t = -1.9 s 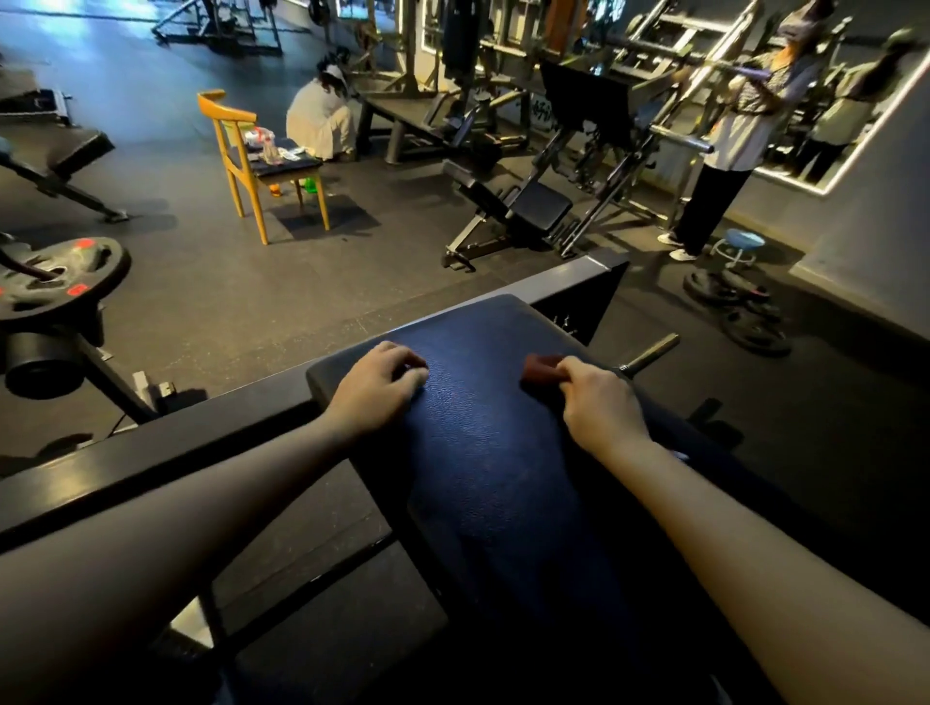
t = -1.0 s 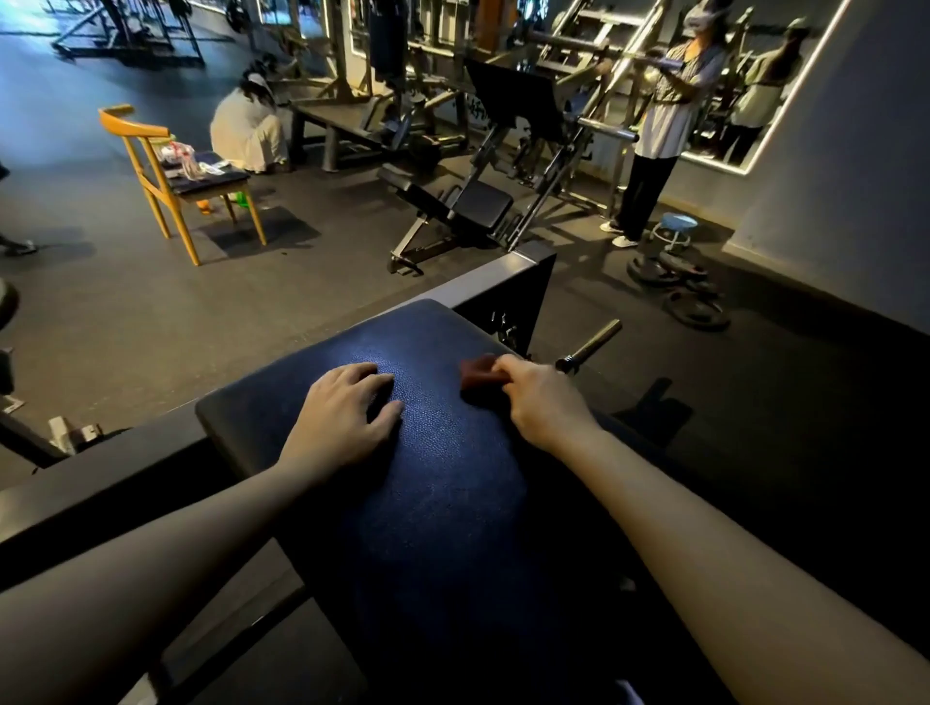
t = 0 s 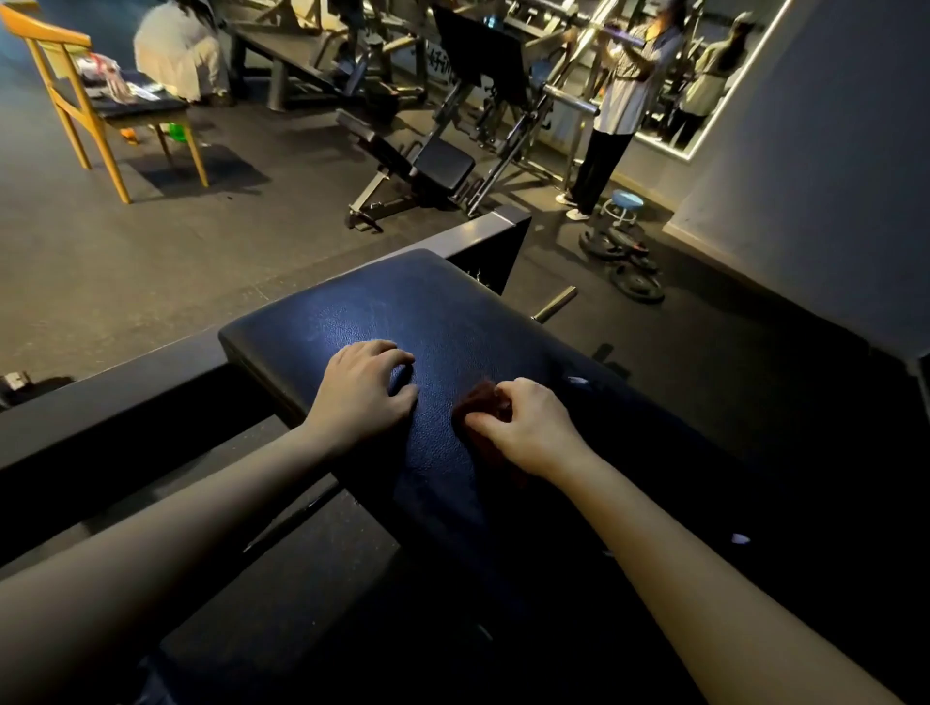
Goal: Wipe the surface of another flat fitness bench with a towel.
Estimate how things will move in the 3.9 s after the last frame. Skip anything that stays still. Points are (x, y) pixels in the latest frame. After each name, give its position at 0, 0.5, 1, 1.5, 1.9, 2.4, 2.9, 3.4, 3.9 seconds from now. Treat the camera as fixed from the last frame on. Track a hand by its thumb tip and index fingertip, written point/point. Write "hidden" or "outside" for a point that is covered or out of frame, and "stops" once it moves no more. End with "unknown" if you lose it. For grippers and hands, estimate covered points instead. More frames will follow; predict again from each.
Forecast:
small dark red towel: (481, 411) (566, 364) (568, 381) (577, 423) (568, 506) (508, 505) (552, 450) (556, 447) hidden
left hand: (414, 384)/(406, 370) (438, 406)/(421, 386) (468, 399)/(428, 379) (464, 401)/(435, 379) stops
right hand: (469, 415)/(488, 407) (569, 371)/(570, 363) (574, 380)/(575, 373) (584, 422)/(581, 415) (554, 508)/(554, 491) (505, 511)/(514, 489) (568, 452)/(556, 442) (571, 452)/(561, 444) (576, 421)/(561, 409)

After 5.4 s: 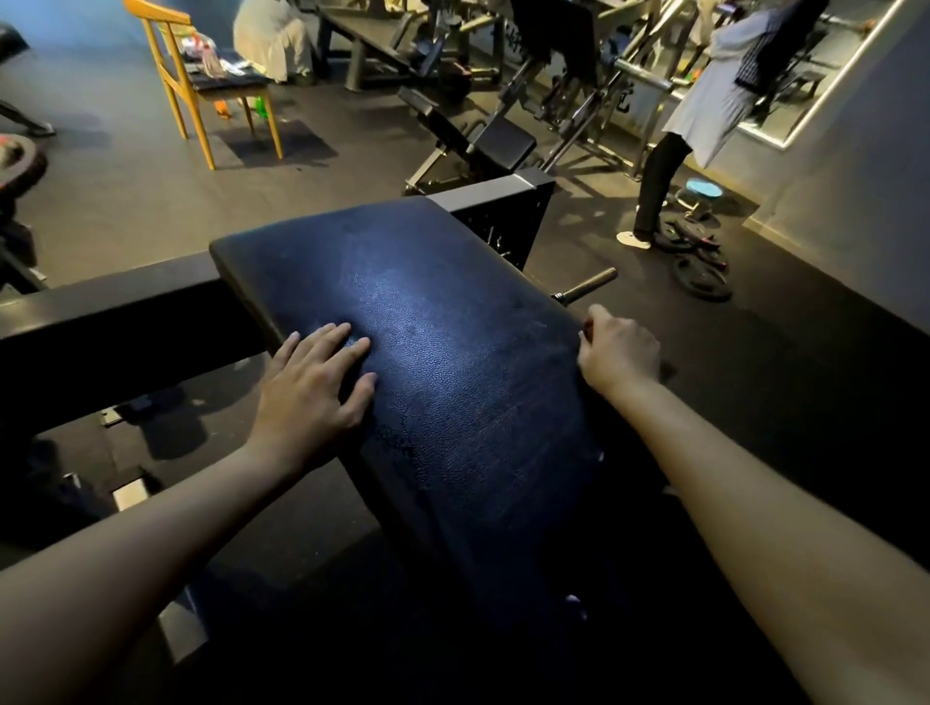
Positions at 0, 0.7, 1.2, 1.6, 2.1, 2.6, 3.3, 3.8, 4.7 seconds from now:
small dark red towel: (587, 331) (462, 340) (501, 312) (528, 293) (556, 318) (492, 359) (570, 326) (553, 315) (525, 297)
left hand: (371, 377)/(361, 345) (361, 374)/(361, 347) (361, 376)/(360, 349) (359, 375)/(361, 348) (356, 376)/(362, 349) (340, 400)/(353, 349) (350, 415)/(357, 346) (341, 401)/(360, 342) (339, 410)/(347, 325)
right hand: (581, 329)/(586, 326) (464, 342)/(468, 337) (401, 364)/(398, 355) (532, 295)/(530, 292) (556, 318)/(556, 316) (485, 356)/(493, 357) (555, 317)/(563, 311) (507, 342)/(547, 325) (543, 300)/(535, 289)

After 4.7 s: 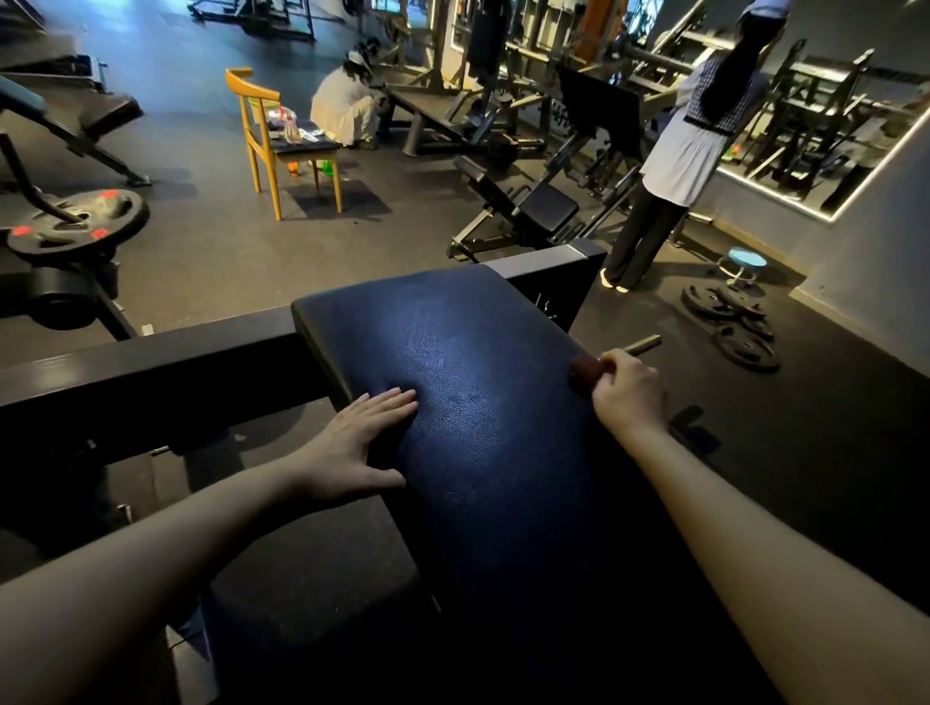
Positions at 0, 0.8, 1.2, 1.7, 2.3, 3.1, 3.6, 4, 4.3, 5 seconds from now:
small dark red towel: (587, 372) (672, 454) (515, 585) (693, 564) (793, 676) (568, 639) (732, 570) (836, 526) hidden hidden
left hand: (407, 480)/(415, 391) (440, 490)/(421, 423) (446, 486)/(447, 453) (664, 606)/(641, 582) (787, 664)/(773, 636) (544, 530)/(522, 501) (547, 531)/(523, 500) (549, 534)/(526, 501) stops
right hand: (606, 377)/(597, 365) (676, 469)/(670, 452) (525, 611)/(520, 581) (711, 563)/(709, 539) (804, 630)/(740, 603) (573, 655)/(589, 641) (627, 626)/(640, 618) (792, 534)/(801, 530) outside (793, 613)/(800, 612)

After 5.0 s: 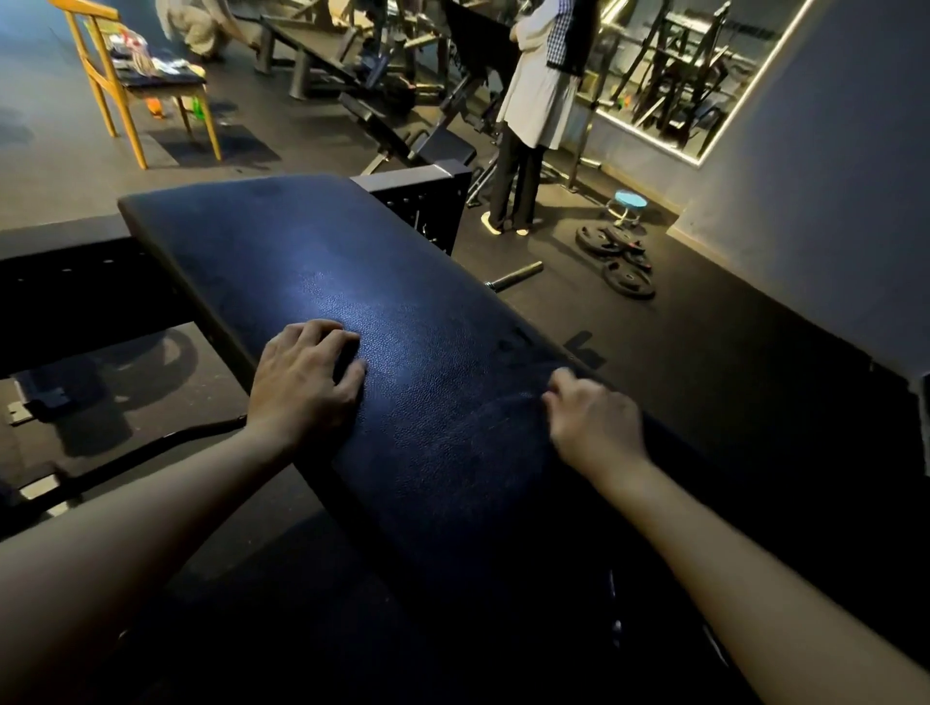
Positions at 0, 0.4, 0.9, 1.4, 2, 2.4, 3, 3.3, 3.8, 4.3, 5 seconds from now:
left hand: (364, 361)/(354, 345) (363, 358)/(356, 343) (361, 360)/(354, 345) (362, 359)/(355, 341) (362, 360)/(353, 344) (364, 360)/(354, 344) (366, 361)/(353, 345) (364, 360)/(353, 345) (370, 366)/(354, 364) (466, 441)/(458, 429) (480, 450)/(483, 438)
right hand: (550, 388)/(558, 389) (394, 476)/(407, 472) (445, 393)/(450, 390) (520, 361)/(525, 358) (415, 456)/(417, 446) (569, 334)/(572, 328) (602, 356)/(606, 360) (488, 293)/(492, 285) (668, 409)/(674, 414) (598, 419)/(602, 414) (743, 483)/(750, 484)

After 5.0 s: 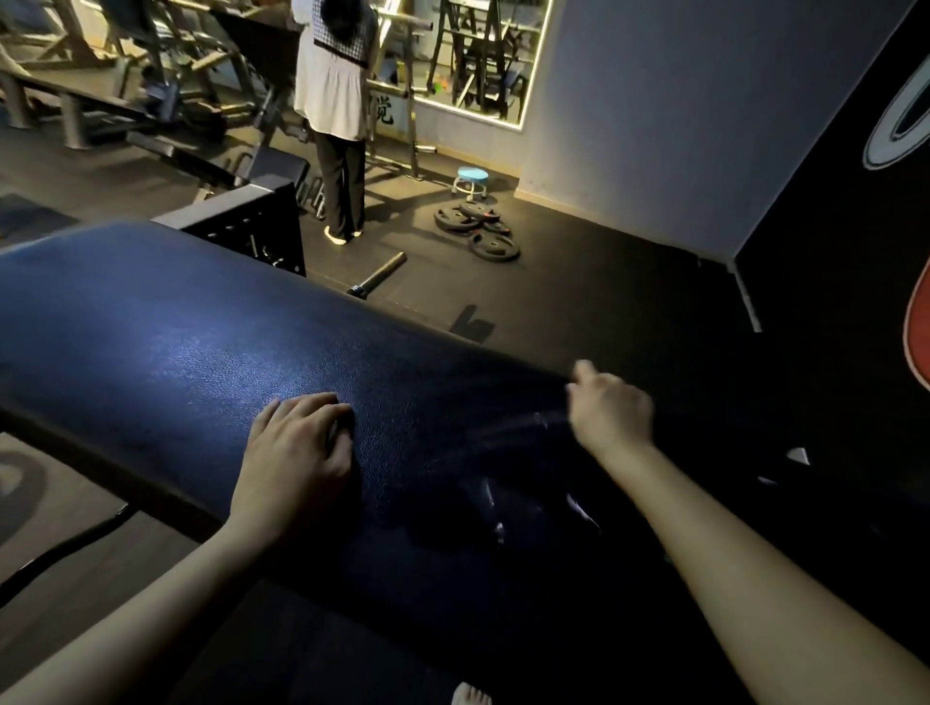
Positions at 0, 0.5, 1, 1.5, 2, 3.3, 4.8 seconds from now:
right hand: (576, 379)/(583, 378) (544, 390)/(551, 391) (483, 410)/(489, 408) (433, 459)/(443, 458) (397, 462)/(405, 461) (516, 424)/(527, 422) (477, 426)/(486, 429)

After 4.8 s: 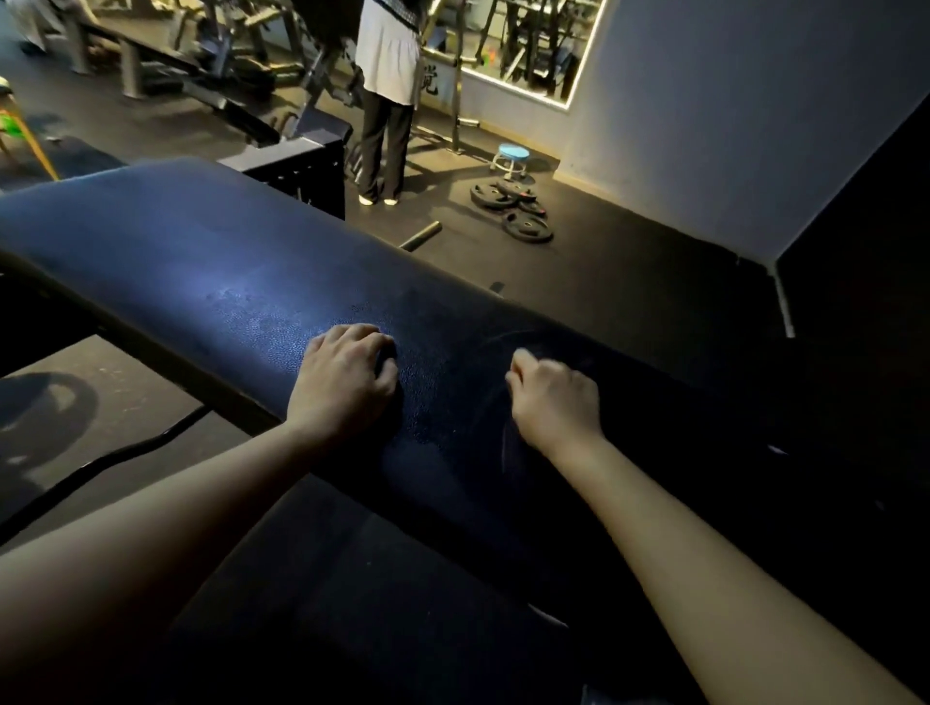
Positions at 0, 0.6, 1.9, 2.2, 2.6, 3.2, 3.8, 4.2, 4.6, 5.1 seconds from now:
left hand: (390, 357)/(393, 357) (361, 368)/(378, 359) (315, 325)/(324, 321) (280, 306)/(287, 299) (303, 315)/(308, 316) (426, 379)/(427, 375) (460, 413)/(445, 412) (478, 413)/(457, 424) (475, 415)/(455, 427) (464, 415)/(451, 429)
right hand: (508, 367)/(516, 371) (517, 431)/(526, 433) (504, 410)/(517, 418) (334, 313)/(346, 315) (593, 386)/(606, 396) (657, 409)/(666, 418) (654, 361)/(661, 363) (594, 428)/(599, 425) (561, 519)/(569, 511) (556, 427)/(558, 423)

